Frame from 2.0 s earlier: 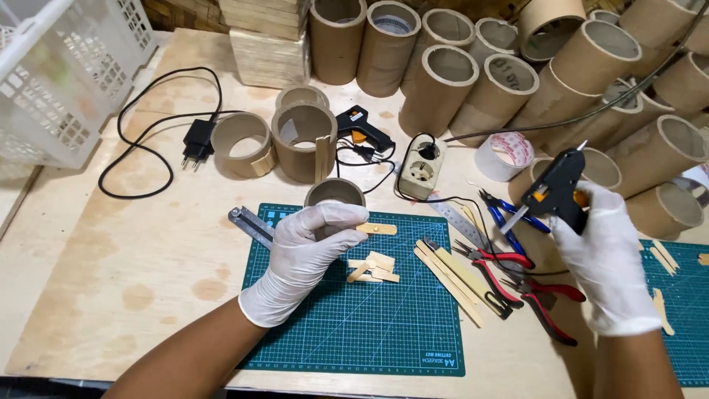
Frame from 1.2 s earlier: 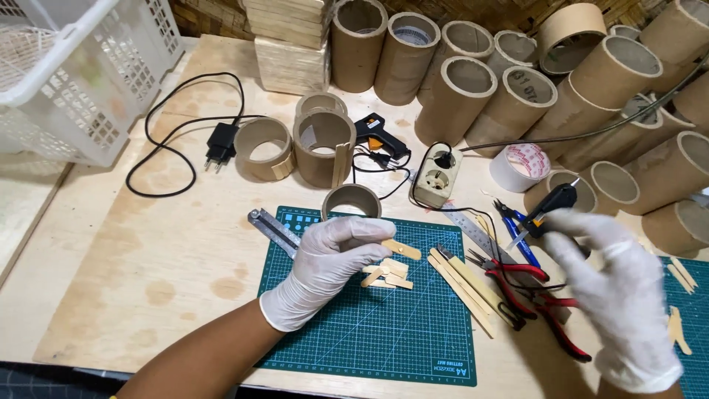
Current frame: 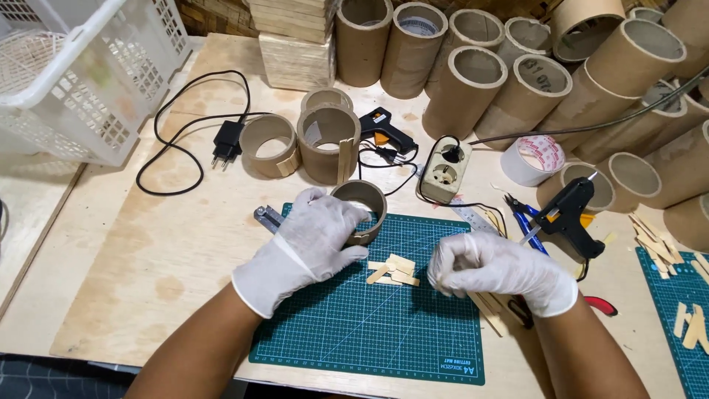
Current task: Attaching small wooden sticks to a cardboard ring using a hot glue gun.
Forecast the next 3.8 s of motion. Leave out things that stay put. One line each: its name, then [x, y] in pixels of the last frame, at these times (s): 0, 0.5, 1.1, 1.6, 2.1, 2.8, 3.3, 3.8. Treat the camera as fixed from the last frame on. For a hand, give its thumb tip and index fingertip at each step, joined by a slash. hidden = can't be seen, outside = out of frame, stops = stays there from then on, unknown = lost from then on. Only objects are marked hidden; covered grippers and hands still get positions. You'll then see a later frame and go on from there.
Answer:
short cardboard ring with sticks: [358, 211] [396, 225] [403, 230] [406, 242] stops
small rounded wooden stick: [428, 277] [426, 266] [407, 255] [404, 247] stops
left hand: [367, 254]/[361, 219] [408, 254]/[401, 240] [405, 271]/[398, 230] [404, 277]/[390, 226] [405, 273]/[391, 227] [406, 278]/[391, 231] [407, 280]/[400, 233] [406, 277]/[398, 232]
right hand: [439, 281]/[443, 281] [435, 264]/[432, 258] [430, 258]/[431, 244] [431, 254]/[427, 245] [429, 254]/[425, 243] [424, 261]/[412, 245] stops

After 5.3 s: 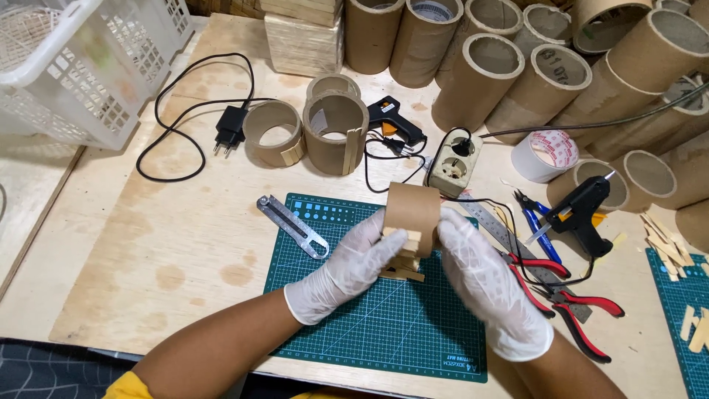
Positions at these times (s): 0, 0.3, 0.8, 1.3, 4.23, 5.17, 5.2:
large black hot glue gun: [582, 212] [582, 212] [582, 212] [586, 211] [510, 286] stops
short cardboard ring with sticks: [411, 219] [374, 189] [371, 200] [344, 206] stops
small rounded wooden stick: [402, 233] [358, 184] hidden hidden hidden hidden hidden
left hand: [405, 233]/[417, 215] [352, 181]/[365, 160] [383, 233]/[361, 229] [380, 247]/[360, 209] [420, 255]/[419, 257] [417, 247]/[416, 253] [417, 248]/[416, 254]
right hand: [440, 226]/[415, 206] [456, 227]/[445, 215] [635, 211]/[636, 196] [574, 239]/[612, 192] [487, 307]/[478, 280] [484, 304]/[476, 286] [490, 301]/[480, 281]

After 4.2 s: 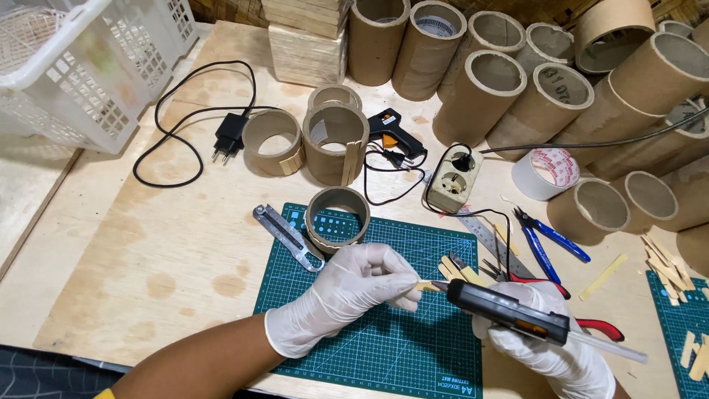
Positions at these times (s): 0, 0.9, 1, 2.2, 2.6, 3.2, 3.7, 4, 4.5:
large black hot glue gun: [507, 311] [505, 309] [505, 309] [501, 310] [501, 309] [498, 306] [623, 225] [594, 228] [591, 238]
small flat wooden stick: [428, 286] [426, 281] [426, 281] [427, 282] [431, 277] [425, 267] [425, 267] [424, 268] [428, 260]
left hand: [414, 280]/[414, 281] [412, 271]/[411, 277] [412, 272]/[412, 277] [413, 275]/[414, 276] [416, 283]/[413, 281] [414, 273]/[410, 275] [407, 263]/[404, 265] [407, 260]/[404, 264] [411, 270]/[410, 265]
right hand: [483, 332]/[474, 304] [480, 329]/[472, 309] [486, 326]/[477, 305] [475, 322]/[469, 317] [484, 319]/[479, 303] [477, 314]/[484, 299] [611, 254]/[636, 229] [590, 263]/[620, 219] [638, 248]/[671, 209]

